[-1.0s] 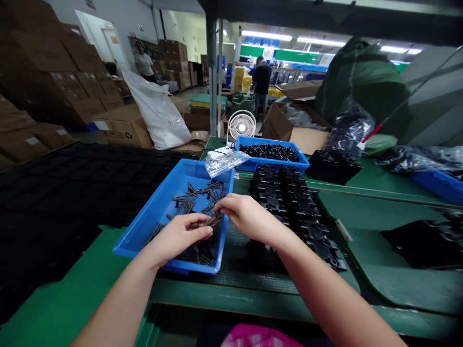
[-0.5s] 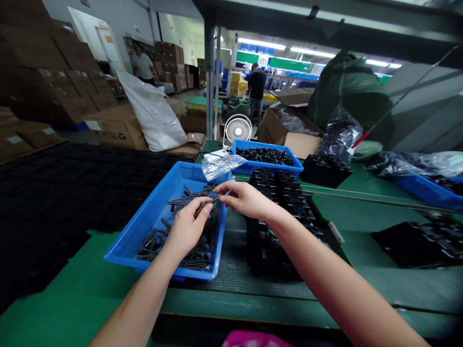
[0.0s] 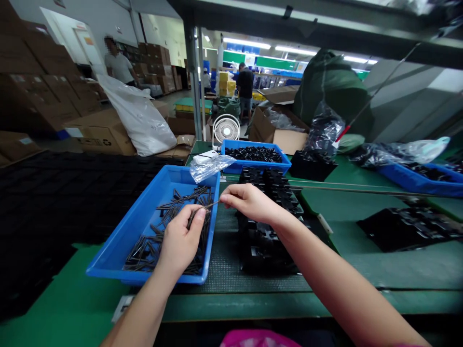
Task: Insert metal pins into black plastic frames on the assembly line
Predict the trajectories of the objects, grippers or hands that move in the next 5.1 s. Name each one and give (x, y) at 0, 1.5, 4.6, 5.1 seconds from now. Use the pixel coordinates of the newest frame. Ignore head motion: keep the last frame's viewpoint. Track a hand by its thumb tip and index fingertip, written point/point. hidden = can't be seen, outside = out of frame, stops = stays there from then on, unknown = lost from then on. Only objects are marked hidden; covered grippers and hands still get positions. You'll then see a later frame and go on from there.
bunch of metal pins: (198, 212) (312, 281) hidden hidden
green plastic tray: (376, 236) (376, 236) (385, 227) (412, 228)
left hand: (205, 211)/(207, 213) (317, 285)/(314, 274) unknown
right hand: (222, 197)/(224, 206) (339, 276)/(334, 278) (348, 264)/(342, 243) (374, 260)/(365, 241)

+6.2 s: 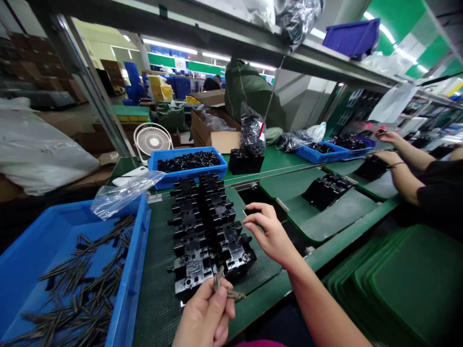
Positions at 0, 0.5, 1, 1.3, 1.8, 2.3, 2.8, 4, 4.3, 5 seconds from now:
bunch of metal pins: (223, 286) (207, 279) (200, 285) (193, 287) (189, 301) (181, 297) (179, 306) (190, 303) (197, 309) (175, 301)
left hand: (227, 284)/(232, 290) (213, 283)/(212, 274) (205, 287)/(205, 281) (206, 287)/(207, 296) (200, 299)/(200, 300) (194, 298)/(197, 305) (188, 304)/(194, 312) (202, 299)/(201, 300) (199, 304)/(198, 296) (183, 297)/(192, 296)
right hand: (249, 226)/(244, 227) (237, 227)/(232, 221) (219, 270)/(223, 274) (219, 275)/(218, 279) (213, 279)/(217, 286) (202, 300)/(206, 293) (207, 314)/(212, 302) (216, 286)/(216, 290) (211, 291)/(214, 286) (206, 330)/(211, 327)

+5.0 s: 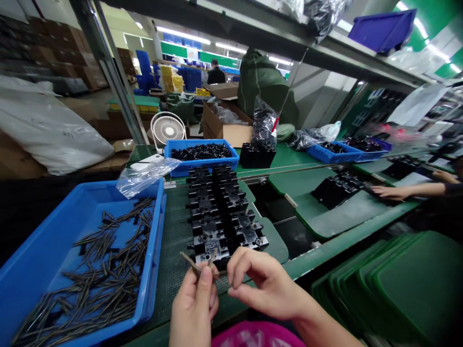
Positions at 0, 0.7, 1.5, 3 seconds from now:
bunch of metal pins: (200, 269) (172, 276) (172, 270) (175, 258)
left hand: (208, 265)/(213, 268) (181, 272)/(186, 272) (181, 266)/(191, 284) (176, 263)/(189, 263)
right hand: (232, 291)/(237, 288) (222, 259)/(213, 251) (213, 243)/(212, 246) (195, 264)/(197, 263)

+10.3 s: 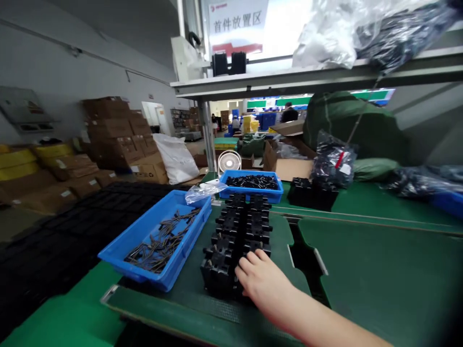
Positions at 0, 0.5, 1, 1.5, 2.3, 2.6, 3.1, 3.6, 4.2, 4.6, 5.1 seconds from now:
bunch of metal pins: hidden hidden hidden (261, 242) (251, 242) (261, 247) (256, 247) (252, 244) (258, 249) (254, 244) (249, 241)
black plastic frames: (235, 269) (301, 283) (410, 273) stops
right hand: (240, 294)/(237, 279) (339, 304)/(340, 301) (461, 292)/(455, 292) (274, 240)/(275, 237) (268, 234)/(270, 229) (268, 228)/(270, 223) (260, 227)/(258, 222) (258, 234)/(258, 236) (260, 217)/(258, 215) (262, 222)/(260, 223) (255, 232)/(257, 235)

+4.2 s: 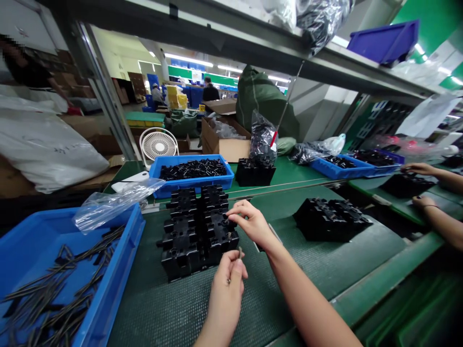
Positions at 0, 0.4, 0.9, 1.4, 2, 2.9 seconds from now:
bunch of metal pins: (236, 260) (230, 255) (224, 257) (218, 248) (225, 251) (220, 251)
left hand: (240, 258)/(243, 256) (234, 256)/(231, 254) (226, 253)/(229, 254) (213, 247)/(222, 250) (219, 249)/(228, 248) (220, 250)/(221, 245)
right hand: (229, 216)/(226, 215) (236, 224)/(233, 225) (232, 242)/(234, 245) (235, 235)/(232, 237) (226, 205)/(224, 207) (227, 242)/(229, 245)

